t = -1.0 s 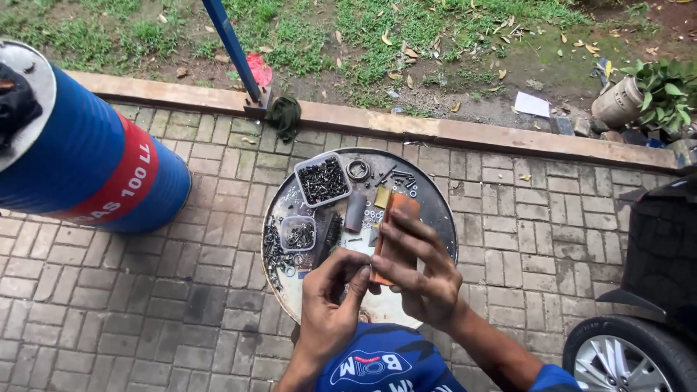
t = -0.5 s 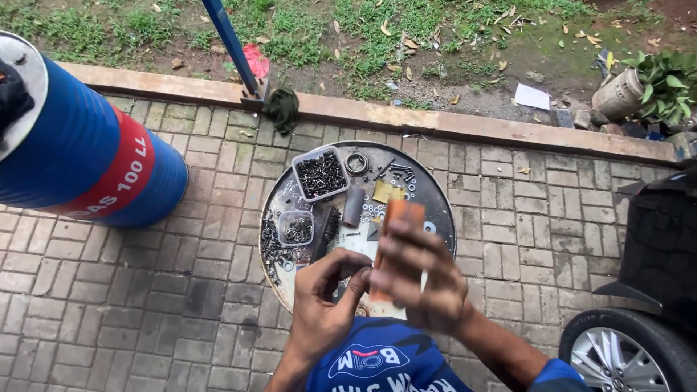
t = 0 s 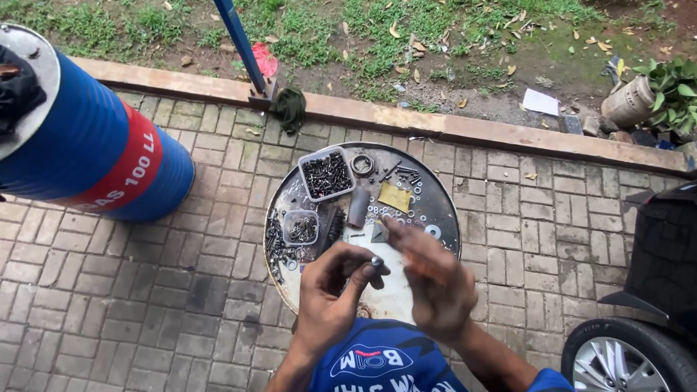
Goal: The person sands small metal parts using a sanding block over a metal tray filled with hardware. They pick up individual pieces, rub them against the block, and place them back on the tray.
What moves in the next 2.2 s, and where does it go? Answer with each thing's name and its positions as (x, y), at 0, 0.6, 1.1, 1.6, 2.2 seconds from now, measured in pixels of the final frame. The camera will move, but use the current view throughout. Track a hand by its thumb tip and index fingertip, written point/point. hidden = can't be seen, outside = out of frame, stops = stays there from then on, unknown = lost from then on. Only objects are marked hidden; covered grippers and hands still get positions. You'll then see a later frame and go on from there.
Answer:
orange sanding block: (419, 261) (374, 282) (371, 283) (402, 223) (368, 241)
small metal part: (376, 262) hidden hidden (371, 264) (357, 256)
right hand: (410, 278)/(401, 249) (382, 325)/(361, 303) (385, 320)/(358, 304) (414, 253)/(393, 221) (362, 280)/(354, 269)

